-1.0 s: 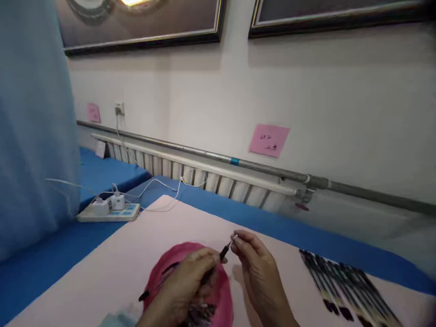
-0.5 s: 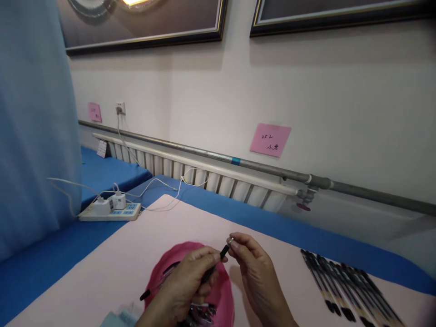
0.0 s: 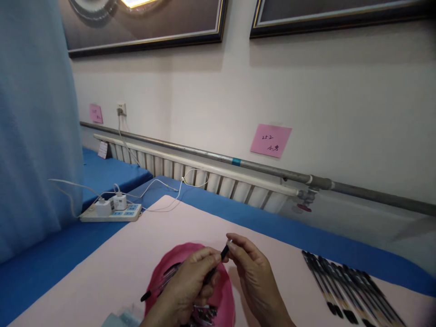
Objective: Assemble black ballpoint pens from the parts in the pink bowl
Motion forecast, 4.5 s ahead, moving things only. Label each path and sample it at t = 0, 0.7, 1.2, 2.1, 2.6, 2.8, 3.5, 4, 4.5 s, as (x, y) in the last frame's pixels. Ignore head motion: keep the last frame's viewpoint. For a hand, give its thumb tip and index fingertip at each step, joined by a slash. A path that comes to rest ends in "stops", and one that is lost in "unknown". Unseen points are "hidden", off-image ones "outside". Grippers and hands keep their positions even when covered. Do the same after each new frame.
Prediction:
black ballpoint pen: (213, 269) (215, 266) (215, 266) (213, 267) (215, 268) (217, 266) (191, 250) (170, 238) (171, 239)
silver pen tip: (229, 243) (229, 241) (229, 240) (228, 242) (227, 245) (228, 244) (202, 216) (179, 207) (180, 211)
left hand: (221, 252)/(217, 264) (223, 251)/(217, 265) (222, 251)/(215, 265) (220, 247)/(217, 262) (222, 252)/(219, 266) (222, 252)/(221, 266) (197, 234)/(201, 232) (173, 221)/(179, 222) (177, 223)/(181, 225)

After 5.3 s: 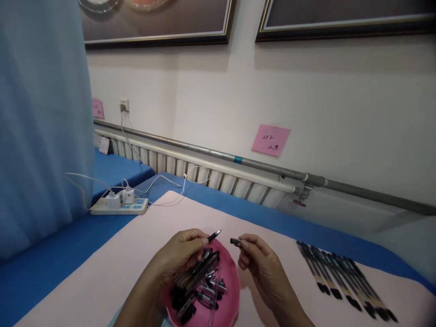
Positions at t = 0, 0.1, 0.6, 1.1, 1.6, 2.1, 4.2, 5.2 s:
black ballpoint pen: (202, 245) (206, 253) (209, 261) (210, 267) (239, 298) (276, 297) hidden hidden
silver pen tip: (219, 232) (224, 241) (228, 253) hidden hidden hidden hidden hidden
black and clear pen cap: (236, 243) (240, 242) (237, 253) (229, 264) (262, 300) (289, 273) hidden hidden
left hand: (211, 238)/(209, 245) (215, 245)/(214, 252) (218, 257)/(219, 264) (221, 264)/(223, 268) (253, 293)/(256, 293) (284, 301)/(274, 283) (191, 205)/(189, 206) (190, 264)/(190, 267)
right hand: (240, 240)/(238, 240) (245, 238)/(244, 240) (242, 246)/(242, 250) (234, 256)/(237, 262) (266, 282)/(265, 287) (332, 301)/(326, 306) (270, 281)/(267, 291) unknown

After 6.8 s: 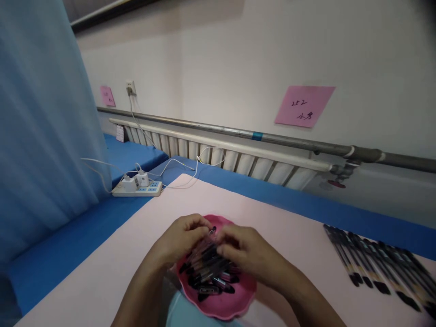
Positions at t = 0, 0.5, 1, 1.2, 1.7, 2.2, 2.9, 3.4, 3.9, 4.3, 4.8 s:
clear pen barrel: (202, 238) (196, 217) (200, 225) (197, 224) (182, 210) (184, 210) (183, 209) (183, 209) (203, 213) (202, 238) (195, 216)
black ink refill: hidden hidden hidden (222, 232) (220, 231) (217, 233) (217, 232) (218, 233) (217, 223) (208, 235) (198, 210)
left hand: (211, 228)/(212, 231) (203, 205)/(202, 208) (203, 211)/(204, 207) (200, 210)/(202, 205) (178, 198)/(179, 195) (172, 198)/(173, 193) (173, 199)/(174, 195) (174, 198)/(175, 194) (197, 205)/(195, 203) (212, 228)/(214, 237) (201, 204)/(208, 210)
right hand: (226, 251)/(219, 254) (223, 239)/(218, 246) (227, 250)/(220, 257) (229, 232)/(224, 238) (225, 232)/(220, 238) (222, 234)/(217, 241) (221, 234)/(216, 241) (221, 235)/(221, 244) (222, 227)/(218, 233) (229, 225)/(218, 227) (236, 225)/(226, 220)

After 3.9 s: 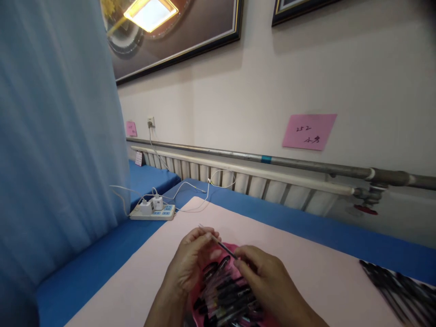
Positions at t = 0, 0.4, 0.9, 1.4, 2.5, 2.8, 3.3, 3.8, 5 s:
clear pen barrel: (216, 241) (217, 270) (208, 244) (204, 241) (206, 244) (206, 245) (211, 246) (253, 275) (250, 276)
black ink refill: (232, 253) (222, 266) (211, 237) (206, 234) (208, 237) (208, 237) (214, 238) (258, 270) (255, 271)
left hand: (210, 232)/(208, 230) (226, 258)/(229, 270) (214, 231)/(222, 238) (210, 227)/(215, 232) (212, 228)/(216, 233) (212, 228)/(217, 233) (217, 232)/(222, 239) (258, 267)/(258, 281) (256, 264)/(259, 279)
right hand: (236, 258)/(233, 264) (243, 256)/(232, 258) (251, 256)/(240, 250) (251, 316)/(227, 297) (241, 325)/outside outside (220, 324)/(211, 326) (278, 248)/(277, 240) (272, 251)/(271, 243)

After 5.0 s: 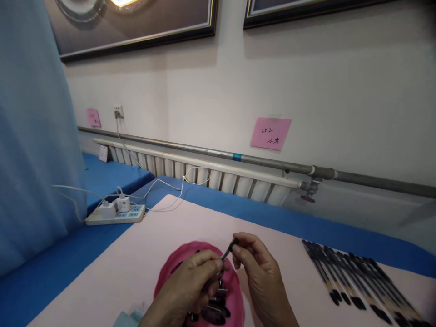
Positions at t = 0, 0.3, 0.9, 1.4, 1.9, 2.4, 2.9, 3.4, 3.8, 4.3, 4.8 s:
clear pen barrel: (215, 270) (214, 269) (202, 275) (174, 245) (182, 238) (192, 239) (194, 240) (194, 240) stops
black rubber pen grip: (233, 243) (229, 247) (218, 257) (176, 221) (174, 217) (177, 223) (177, 224) (177, 225) (177, 226) (178, 226) (181, 228)
black pen end plug: hidden hidden hidden hidden (204, 266) (213, 254) (215, 253) (216, 253) stops
left hand: (221, 257)/(223, 271) (221, 256)/(220, 271) (212, 247)/(213, 263) (179, 229)/(183, 228) (184, 226)/(182, 224) (195, 237)/(193, 231) (198, 236)/(195, 232) (199, 237)/(195, 233) (199, 237)/(195, 233) (200, 238)/(196, 234) (203, 239)/(200, 235)
right hand: (235, 243)/(235, 235) (229, 247)/(227, 243) (216, 259)/(213, 256) (175, 326)/outside (203, 269)/(200, 274) (211, 255)/(210, 256) (212, 255)/(211, 254) (214, 254)/(213, 252) (214, 255)/(213, 253) (214, 254)/(212, 254) (217, 251)/(214, 258)

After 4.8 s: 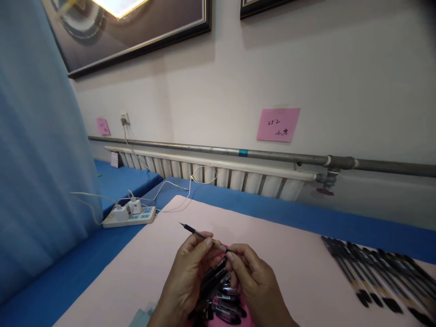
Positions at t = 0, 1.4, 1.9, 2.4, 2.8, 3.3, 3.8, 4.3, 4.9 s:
clear pen barrel: (207, 240) (204, 242) (191, 239) (193, 242) (198, 247) outside outside hidden hidden
black rubber pen grip: (189, 228) (190, 228) (178, 226) (186, 223) (201, 225) (313, 324) outside outside outside
black pen end plug: (229, 253) (221, 259) (208, 252) (202, 269) hidden hidden hidden hidden hidden
left hand: (212, 239)/(209, 234) (211, 239)/(209, 239) (200, 237)/(197, 235) (197, 243)/(197, 228) (200, 230)/(209, 229) (312, 324)/outside outside unknown
right hand: (227, 250)/(225, 258) (221, 261)/(221, 271) (217, 280)/(217, 286) (210, 295)/(211, 307) (218, 286)/(216, 291) outside/(361, 326) outside unknown

